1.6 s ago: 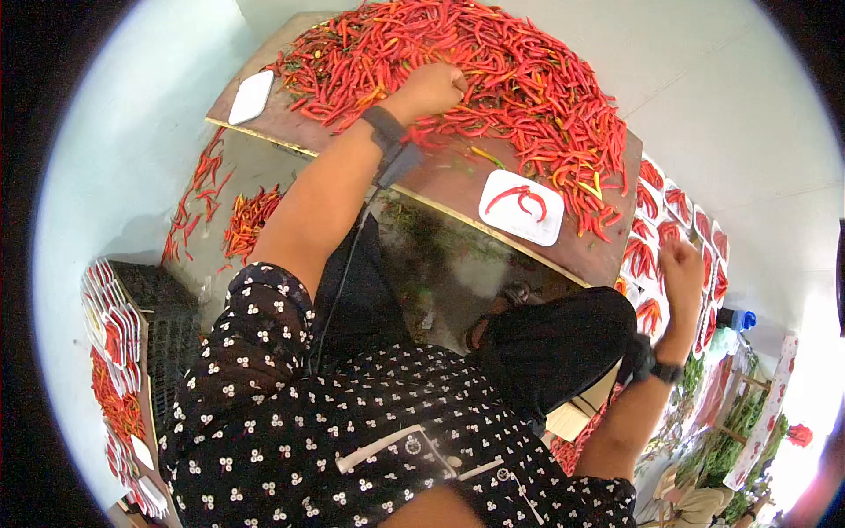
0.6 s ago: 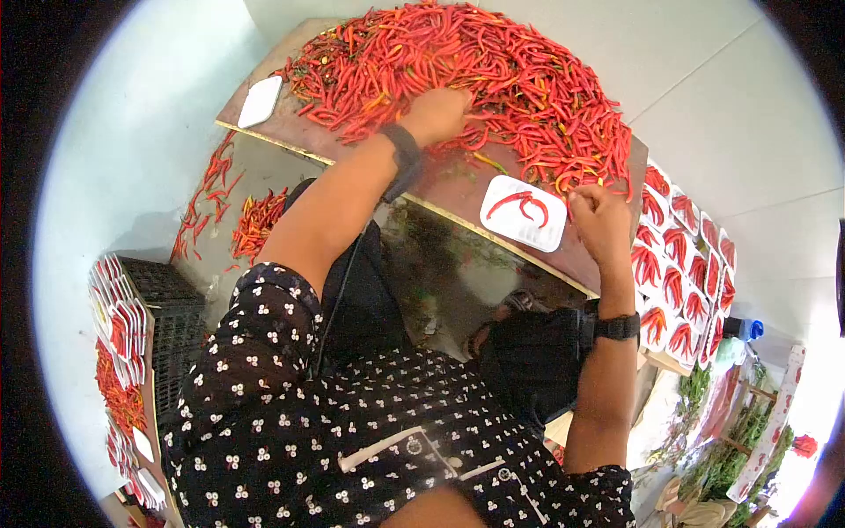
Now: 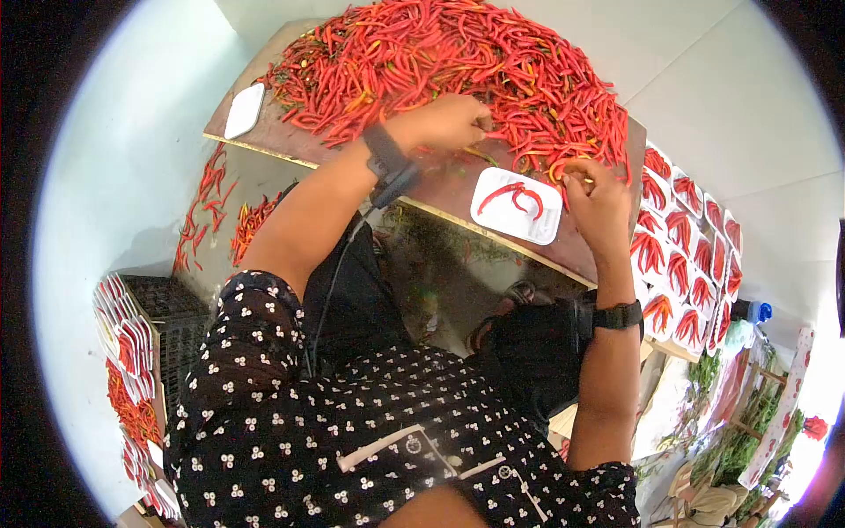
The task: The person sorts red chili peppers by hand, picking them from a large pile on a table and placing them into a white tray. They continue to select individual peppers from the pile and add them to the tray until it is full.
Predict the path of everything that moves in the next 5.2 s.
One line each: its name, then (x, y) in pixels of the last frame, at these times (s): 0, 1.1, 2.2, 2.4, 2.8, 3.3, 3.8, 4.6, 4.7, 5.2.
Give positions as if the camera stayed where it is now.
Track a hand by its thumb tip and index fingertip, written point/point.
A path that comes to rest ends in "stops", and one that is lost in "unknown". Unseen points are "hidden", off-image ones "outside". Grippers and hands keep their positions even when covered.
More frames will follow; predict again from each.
left hand: (482, 135)/(482, 129) (499, 170)/(499, 159) (496, 171)/(502, 165) (496, 177)/(503, 170) (488, 155)/(493, 149) (431, 133)/(445, 120) (477, 120)/(465, 127) (534, 175)/(527, 180) (529, 172)/(522, 175) (499, 164)/(504, 158)
right hand: (573, 179)/(573, 172) (556, 195)/(561, 199) (541, 191)/(544, 193) (540, 191)/(544, 193) (542, 182)/(545, 189) (533, 179)/(539, 183) (533, 171)/(536, 168) (543, 192)/(547, 190) (546, 194)/(549, 196) (550, 189)/(554, 195)

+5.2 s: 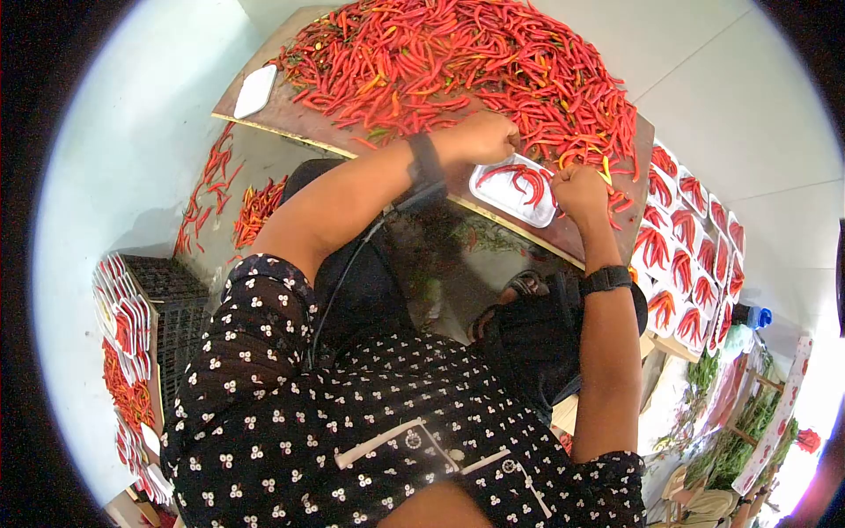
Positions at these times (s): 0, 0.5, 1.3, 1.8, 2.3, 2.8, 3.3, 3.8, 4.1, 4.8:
left hand: (509, 151)/(513, 146) (506, 155)/(512, 149) (503, 150)/(507, 143) (501, 151)/(496, 141) (498, 150)/(496, 140) (496, 149)/(495, 141) (494, 150)/(492, 143) (492, 147)/(495, 142) (492, 147)/(496, 142) (506, 160)/(510, 152)
right hand: (558, 178)/(562, 185) (559, 179)/(562, 188) (545, 181)/(563, 191) (551, 185)/(564, 190) (548, 191)/(566, 194) (556, 179)/(565, 188) (547, 178)/(547, 175) (547, 174)/(551, 177) stops

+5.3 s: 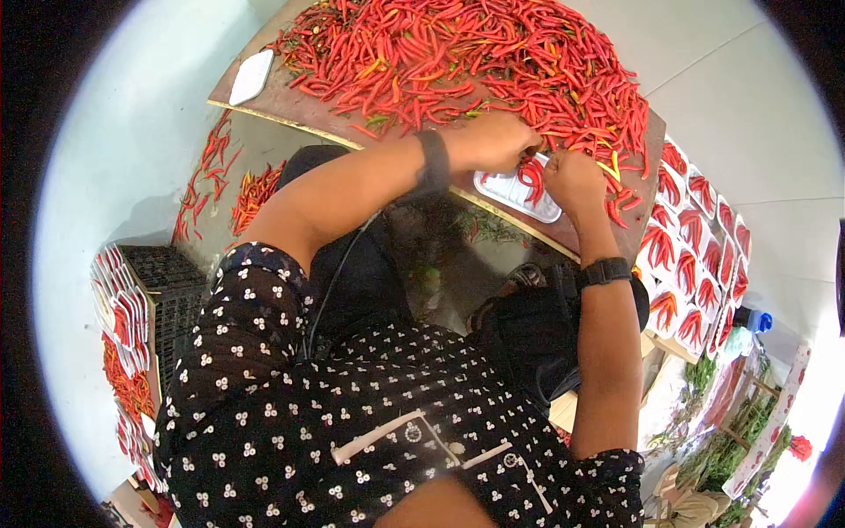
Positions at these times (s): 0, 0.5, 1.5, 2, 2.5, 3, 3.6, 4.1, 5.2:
left hand: (515, 159)/(526, 152) (523, 160)/(532, 155) (440, 108)/(457, 89) (458, 121)/(463, 114) (487, 109)/(480, 100) (494, 114)/(486, 110) (502, 95)/(502, 90) (492, 93)/(501, 91) (502, 90)/(491, 87)
right hand: (552, 167)/(560, 173) (570, 185)/(572, 188) (559, 131)/(552, 134) (559, 102)/(554, 105) (549, 101)/(521, 107) (547, 108)/(535, 115) (544, 105)/(528, 109) (568, 117)/(549, 117) (565, 109)/(538, 110)

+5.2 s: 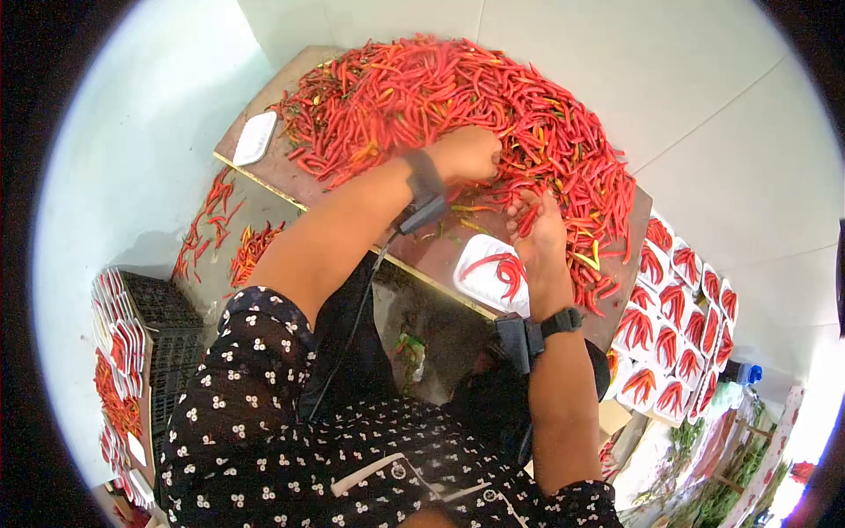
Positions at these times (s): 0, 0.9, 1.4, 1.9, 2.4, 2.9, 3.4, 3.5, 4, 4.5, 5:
handful of red chili peppers: (527, 218) (539, 203) (540, 196) (523, 213) (554, 211) (553, 213) (558, 213) (562, 213) (561, 209) (553, 211) (541, 214)
left hand: (491, 170)/(480, 166) (495, 162)/(488, 156) (529, 200)/(532, 192) (535, 180)/(532, 184) (519, 173)/(524, 168) (503, 176)/(512, 171) (523, 178)/(521, 175) (511, 185)/(517, 182) (501, 195)/(508, 188) (500, 196)/(502, 188) (506, 180)/(503, 175)
right hand: (550, 191)/(524, 192) (575, 187)/(538, 174) (562, 187)/(527, 172) (535, 183)/(522, 179) (593, 191)/(557, 186) (581, 190)/(556, 187) (594, 199)/(557, 188) (597, 198)/(562, 191) (594, 195)/(561, 189) (585, 192)/(552, 187) (571, 194)/(541, 192)

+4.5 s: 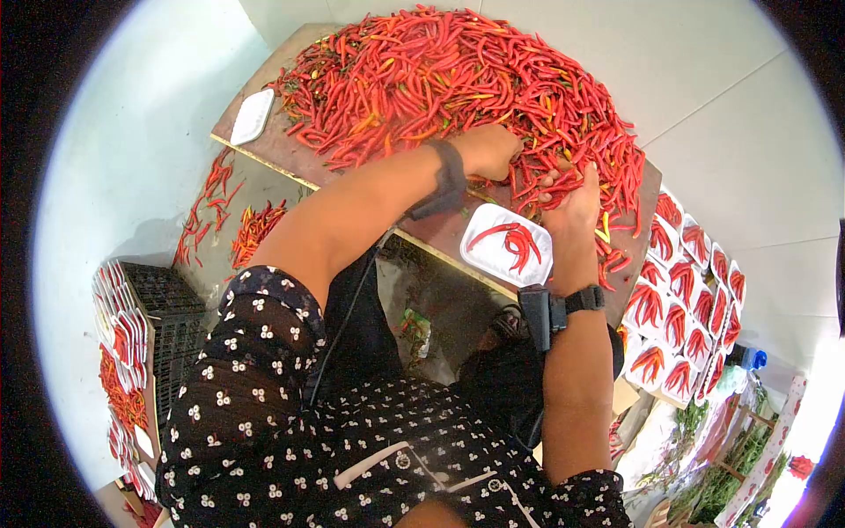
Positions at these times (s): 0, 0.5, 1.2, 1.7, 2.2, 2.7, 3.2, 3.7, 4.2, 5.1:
left hand: (506, 169)/(508, 161) (513, 152)/(509, 147) (548, 147)/(554, 148) (513, 160)/(519, 159) (511, 179)/(513, 177) (516, 135)/(505, 135) (520, 163)/(519, 159) (545, 157)/(528, 165) (534, 162)/(520, 167) (505, 158)/(503, 152)
right hand: (594, 165)/(561, 160) (580, 167)/(549, 165) (570, 156)/(547, 144) (574, 162)/(572, 149) (567, 160)/(565, 146) (572, 164)/(567, 150) (583, 160)/(573, 153) (559, 156)/(556, 157) (560, 156)/(559, 160) (586, 158)/(575, 158)

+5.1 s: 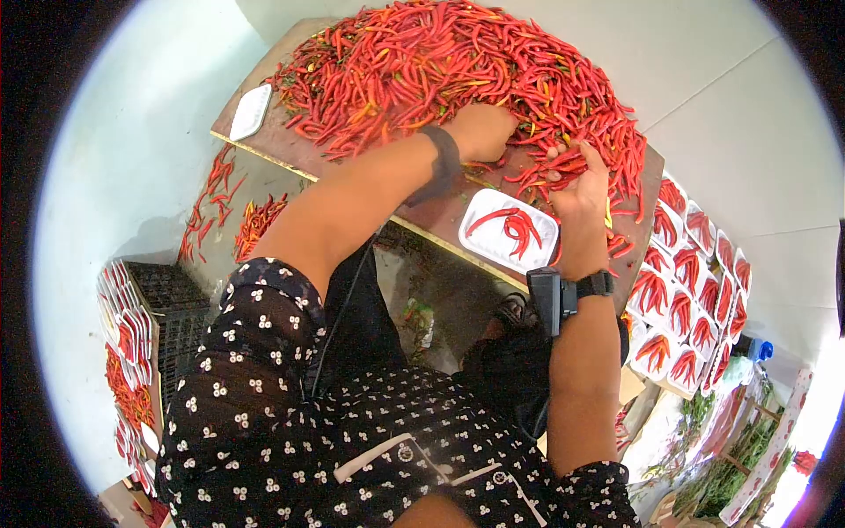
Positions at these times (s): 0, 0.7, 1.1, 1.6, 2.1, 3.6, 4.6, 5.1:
handful of red chili peppers: (565, 166) (554, 169) (548, 167) (542, 169) (540, 169) (523, 170) (499, 171) (498, 171)
left hand: (502, 144)/(500, 138) (496, 139)/(490, 134) (552, 140)/(547, 146) (479, 125)/(479, 121) (477, 125)/(474, 121) (453, 119)/(448, 117) (416, 144)/(420, 136) (441, 157)/(435, 148)
right hand: (584, 141)/(572, 142) (571, 142)/(560, 143) (579, 135)/(547, 129) (561, 137)/(546, 139) (559, 137)/(544, 140) (542, 138)/(525, 141) (514, 133)/(496, 140) (514, 133)/(497, 139)

